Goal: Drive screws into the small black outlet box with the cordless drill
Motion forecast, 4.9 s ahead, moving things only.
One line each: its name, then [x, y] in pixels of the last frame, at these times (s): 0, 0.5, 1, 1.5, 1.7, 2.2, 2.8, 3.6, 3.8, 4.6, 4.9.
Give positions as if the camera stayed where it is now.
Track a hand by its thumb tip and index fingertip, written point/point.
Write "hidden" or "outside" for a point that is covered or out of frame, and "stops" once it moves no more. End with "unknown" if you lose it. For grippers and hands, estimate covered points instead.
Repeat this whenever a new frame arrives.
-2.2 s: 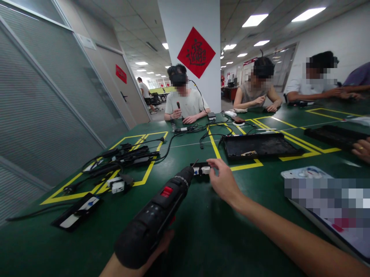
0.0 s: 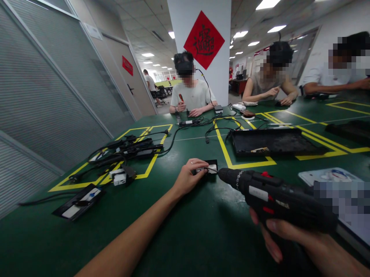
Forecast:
right hand: [265, 219]/[256, 220] [263, 219]/[256, 216] [255, 226]/[251, 226] [248, 221]/[248, 223] [244, 222]/[251, 228] [246, 222]/[249, 221] [250, 223]/[251, 223] [250, 222]/[254, 227] [250, 225]/[254, 226] [251, 222]/[252, 224] [250, 222]/[252, 225]

